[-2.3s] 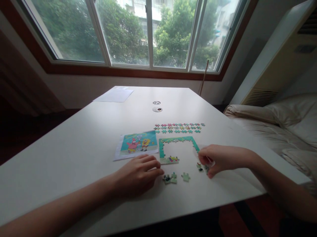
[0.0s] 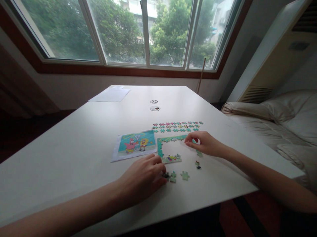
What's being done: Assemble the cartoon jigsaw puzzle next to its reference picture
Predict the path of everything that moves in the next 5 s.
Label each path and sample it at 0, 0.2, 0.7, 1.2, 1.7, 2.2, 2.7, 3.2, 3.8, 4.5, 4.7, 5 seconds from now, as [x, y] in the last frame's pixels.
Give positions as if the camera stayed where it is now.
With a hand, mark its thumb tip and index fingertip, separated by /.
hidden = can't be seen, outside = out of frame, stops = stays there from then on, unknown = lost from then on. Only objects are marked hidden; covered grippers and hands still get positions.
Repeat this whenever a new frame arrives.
green puzzle piece with dark markings: [166, 176] [162, 173] [174, 157] [181, 157] stops
green puzzle piece with black spot: [198, 165] [198, 165] [198, 165] [198, 165] [198, 165] [198, 165] [198, 165] [197, 164] [186, 156] stops
left hand: [163, 179]/[164, 176] [156, 177]/[161, 172] [173, 159]/[169, 159] [171, 163]/[176, 160] [171, 164]/[177, 162] stops
right hand: [188, 144]/[187, 145] [186, 144]/[186, 145] [177, 161]/[179, 160] [184, 155]/[190, 159] [183, 155]/[190, 160] [185, 153]/[190, 153] [201, 174]/[199, 163] [202, 175]/[197, 164] [186, 157]/[184, 154] [188, 157]/[188, 153] [187, 174]/[187, 165] [191, 174]/[193, 171]

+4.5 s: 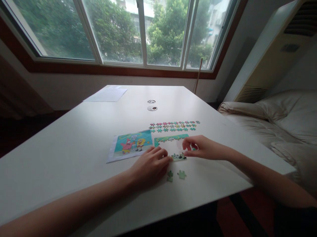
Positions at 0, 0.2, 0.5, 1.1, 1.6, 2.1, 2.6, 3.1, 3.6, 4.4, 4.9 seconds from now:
light green puzzle piece: [182, 174] [181, 174] [185, 172] [192, 158] [188, 155] stops
green edge puzzle piece: [170, 176] [170, 176] [170, 176] [170, 176] [170, 176] [170, 176] [179, 174] [201, 171] [201, 156] [193, 152] [191, 153]
left hand: [167, 163]/[172, 162] [167, 163]/[172, 163] [167, 163]/[173, 163] [167, 163]/[173, 163] [167, 164]/[173, 162] [167, 163]/[173, 163] [163, 158]/[169, 159] [163, 159]/[169, 159] [175, 172]/[183, 169] [197, 188]/[196, 170] [197, 189]/[197, 171]
right hand: [185, 156]/[185, 153] [184, 173]/[184, 165] [188, 173]/[189, 170] [192, 163]/[194, 158] [187, 156]/[188, 153] [186, 156]/[187, 155] [184, 184]/[183, 184] [205, 178]/[200, 170] [204, 156]/[203, 156] [195, 153]/[193, 151] [192, 153]/[191, 152]

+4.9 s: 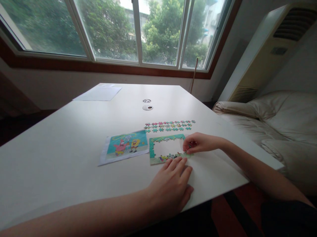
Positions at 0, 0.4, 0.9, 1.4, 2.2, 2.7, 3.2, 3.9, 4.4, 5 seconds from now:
left hand: [193, 189]/[193, 171] [196, 187]/[194, 168] [198, 188]/[194, 169] [200, 189]/[195, 170] [155, 159]/[153, 140] [140, 146]/[142, 133] [109, 146]/[112, 137] [105, 147]/[110, 137] [154, 158]/[155, 144] [155, 158]/[156, 145]
right hand: [188, 154]/[186, 152] [194, 158]/[190, 152] [193, 159]/[190, 152] [189, 153]/[190, 152] [192, 158]/[181, 136] stops

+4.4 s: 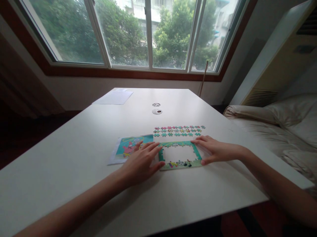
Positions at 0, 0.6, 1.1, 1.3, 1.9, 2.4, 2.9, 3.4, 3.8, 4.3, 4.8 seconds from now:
left hand: [163, 163]/[164, 149] [164, 163]/[165, 149] [160, 165]/[162, 152] [161, 166]/[163, 158] [159, 165]/[161, 158] [148, 152]/[144, 153] [151, 156]/[150, 157] [155, 171]/[161, 167] stops
right hand: [203, 165]/[191, 142] [202, 166]/[191, 142] [203, 166]/[191, 142] [204, 166]/[191, 142] [203, 166]/[191, 142] [203, 166]/[191, 142] [206, 163]/[193, 142] [210, 143]/[202, 134] [209, 142]/[199, 133] [199, 137]/[195, 134] [180, 136]/[179, 133]

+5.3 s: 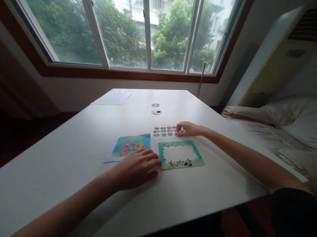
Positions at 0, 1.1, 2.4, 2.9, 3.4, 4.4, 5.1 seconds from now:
teal puzzle piece: [177, 134] [165, 146] [165, 149] stops
right hand: [179, 135]/[178, 133] [166, 146]/[164, 143] [164, 151]/[164, 149] [167, 152]/[165, 151] [169, 153]/[169, 153] [204, 159]/[191, 138] [203, 163]/[193, 144]

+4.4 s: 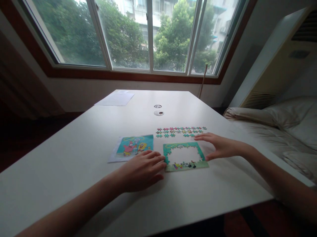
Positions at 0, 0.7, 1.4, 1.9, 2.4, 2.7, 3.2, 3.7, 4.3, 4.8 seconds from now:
right hand: [207, 160]/[194, 140] [206, 165]/[195, 145] [206, 163]/[195, 146] [201, 132]/[199, 133] [210, 131]/[208, 132] [210, 131]/[208, 132] [210, 133]/[208, 135] [207, 136]/[205, 137] [201, 139]/[202, 139] [201, 142]/[201, 139]

